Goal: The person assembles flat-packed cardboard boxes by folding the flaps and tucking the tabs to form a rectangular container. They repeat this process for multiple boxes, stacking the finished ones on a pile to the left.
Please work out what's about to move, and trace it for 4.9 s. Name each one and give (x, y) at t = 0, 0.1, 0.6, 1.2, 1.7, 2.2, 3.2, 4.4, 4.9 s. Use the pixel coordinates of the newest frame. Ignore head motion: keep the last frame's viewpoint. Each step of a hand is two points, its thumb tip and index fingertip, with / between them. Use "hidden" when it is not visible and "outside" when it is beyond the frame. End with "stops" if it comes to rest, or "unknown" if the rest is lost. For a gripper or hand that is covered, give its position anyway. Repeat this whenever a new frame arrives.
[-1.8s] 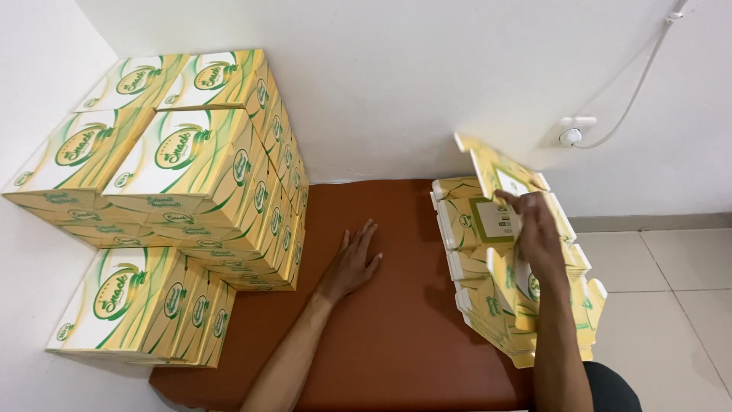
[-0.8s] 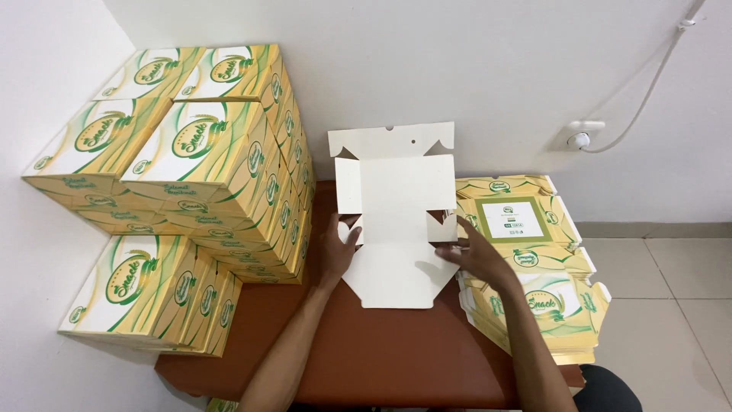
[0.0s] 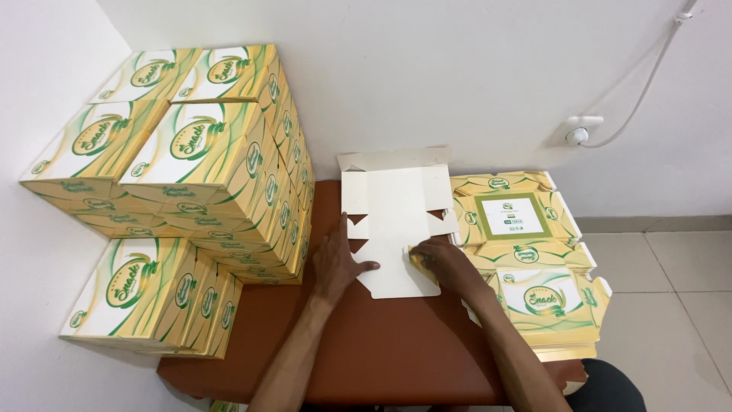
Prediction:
left hand: (381, 264)/(343, 212) (379, 264)/(346, 216) (366, 237)/(357, 226) (383, 274)/(383, 262) (361, 272)/(381, 230) (394, 301)/(384, 268) (397, 287)/(386, 262) (395, 254)/(390, 234) (362, 239)/(349, 230)
right hand: (423, 263)/(413, 256) (425, 264)/(418, 256) (434, 280)/(425, 259) (427, 273)/(420, 260) (424, 270)/(413, 241) (423, 301)/(430, 274) (422, 290)/(429, 271) (414, 252)/(411, 238) (424, 236)/(419, 216)

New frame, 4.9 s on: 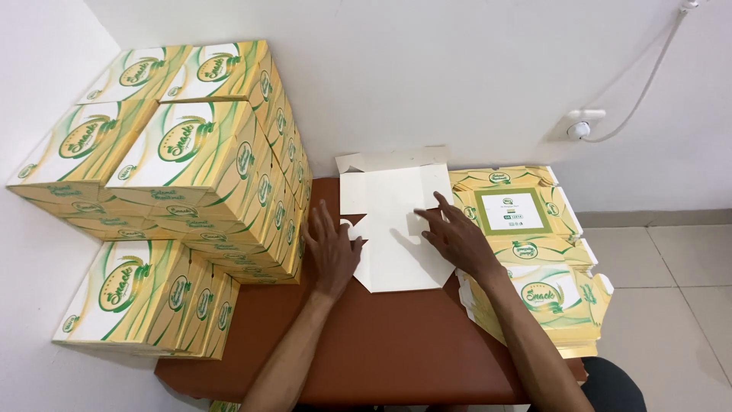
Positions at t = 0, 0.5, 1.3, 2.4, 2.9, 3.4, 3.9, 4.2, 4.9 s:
yellow and green cardboard snack box: (397, 221) (395, 214) (388, 227) (378, 230) (377, 232) (380, 234) (387, 246) (394, 246) (384, 258)
left hand: (359, 238)/(347, 229) (391, 268)/(388, 269) (356, 227)/(338, 211) (376, 242)/(362, 226) (373, 247)/(365, 240) (379, 250)/(371, 228) (396, 258)/(378, 237) (406, 275)/(383, 239) (375, 248)/(391, 238)
right hand: (423, 235)/(417, 215) (441, 229)/(436, 235) (433, 227)/(432, 218) (424, 254)/(402, 251) (420, 237)/(427, 211) (426, 226)/(433, 208) (448, 245)/(441, 206) (435, 233)/(445, 205) (438, 230)/(441, 212)

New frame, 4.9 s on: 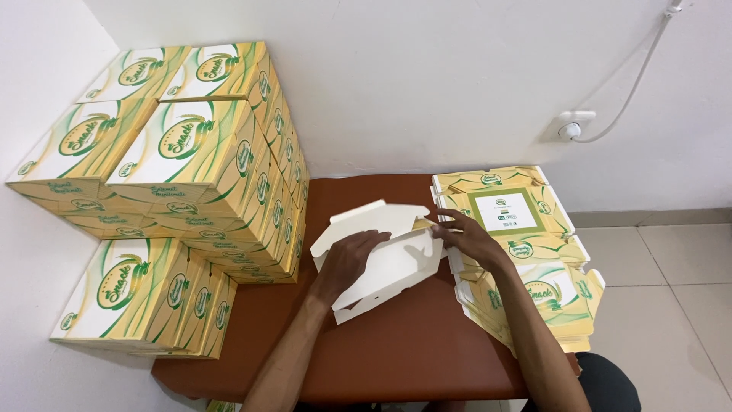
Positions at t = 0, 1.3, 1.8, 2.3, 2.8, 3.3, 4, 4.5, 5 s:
yellow and green cardboard snack box: (381, 256) (396, 236) (381, 243) (383, 239) (385, 238) (384, 234) (378, 228) (381, 230) (385, 227)
left hand: (372, 247)/(388, 236) (383, 265)/(367, 232) (376, 251)/(342, 210) (357, 230)/(342, 212) (378, 257)/(380, 236) (371, 248)/(368, 214) (353, 240)/(342, 222) (343, 220)/(322, 212) (395, 272)/(377, 261)
right hand: (434, 228)/(437, 212) (418, 233)/(434, 199) (393, 268)/(397, 236) (400, 261)/(398, 237) (397, 261)/(397, 237) (410, 248)/(404, 216) (407, 257)/(391, 250) (407, 268)/(412, 243) (408, 269)/(411, 244)

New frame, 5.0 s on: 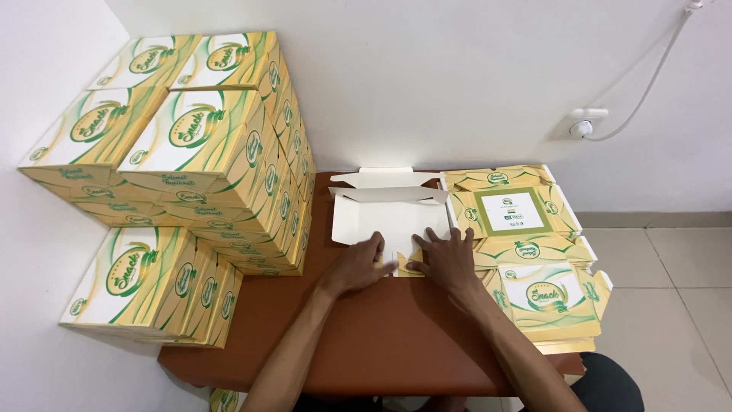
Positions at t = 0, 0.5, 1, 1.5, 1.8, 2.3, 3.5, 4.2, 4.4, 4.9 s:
yellow and green cardboard snack box: (389, 223) (388, 223) (389, 214) (390, 219) (389, 220) (389, 233) (422, 203) (420, 210) stops
left hand: (398, 268)/(380, 256) (372, 270)/(380, 244) (347, 215)/(329, 240) (346, 224)/(333, 212) (398, 255)/(402, 227) (399, 287)/(397, 254) (365, 239)/(372, 240) (383, 241)/(376, 239) (381, 241)/(377, 239) (388, 244)/(399, 228)
right hand: (410, 265)/(414, 240) (415, 295)/(398, 241) (420, 261)/(425, 237) (418, 235)/(435, 219) (420, 241)/(428, 230) (429, 222)/(429, 206) (417, 243)/(416, 241) (413, 239)/(404, 234) (413, 240)/(405, 230) (406, 246)/(400, 238)

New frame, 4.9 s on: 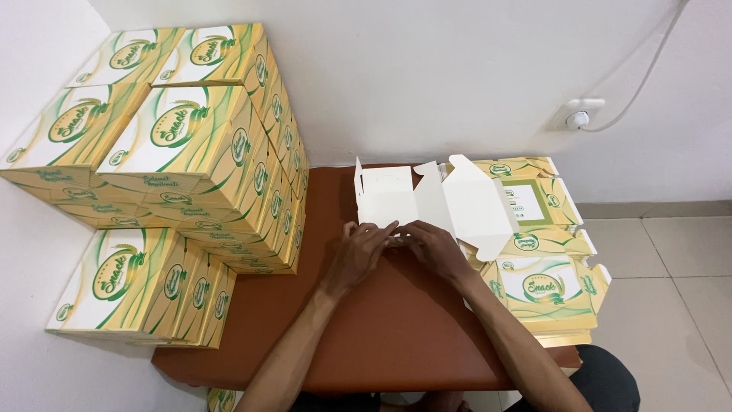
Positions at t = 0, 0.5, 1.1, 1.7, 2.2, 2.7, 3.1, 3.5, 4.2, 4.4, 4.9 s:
yellow and green cardboard snack box: (414, 204) (409, 206) (404, 203) (402, 205) (394, 203) (387, 211) (397, 218) (383, 225) (388, 206) stops
left hand: (385, 240)/(396, 224) (384, 243)/(393, 220) (382, 242)/(395, 223) (380, 243)/(386, 217) (378, 249)/(379, 226) (400, 248)/(395, 226) (350, 229)/(362, 218) (353, 232)/(366, 220) (383, 243)/(390, 241) (375, 234)/(373, 217) (381, 236)/(376, 216)
right hand: (404, 242)/(397, 234) (452, 284)/(431, 227) (409, 231)/(404, 219) (387, 248)/(385, 216) (403, 238)/(397, 231) (407, 236)/(411, 243) (429, 228)/(432, 236) (430, 215)/(426, 208) (434, 219)/(422, 239) (425, 258)/(413, 251) (407, 239)/(419, 238)

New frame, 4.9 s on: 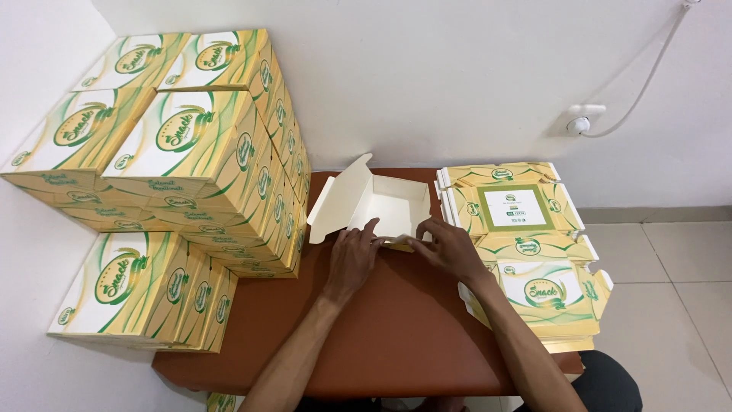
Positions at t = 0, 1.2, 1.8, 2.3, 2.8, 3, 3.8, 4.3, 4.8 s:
yellow and green cardboard snack box: (384, 209) (387, 206) (379, 207) (378, 209) (398, 255) (400, 255) (402, 232) (400, 229) (401, 242)
left hand: (382, 240)/(377, 219) (371, 239)/(388, 227) (374, 230)/(364, 231) (391, 244)/(393, 226) (347, 232)/(371, 224) (350, 221)/(344, 202) (362, 227)/(361, 206) (362, 237)/(367, 210) (380, 269)/(384, 210)
right hand: (408, 243)/(420, 241) (419, 229)/(412, 221) (417, 239)/(400, 227) (408, 243)/(394, 225) (443, 214)/(445, 202) (446, 212)/(457, 207) (438, 218)/(442, 199) (428, 235)/(429, 207) (413, 255)/(406, 217)

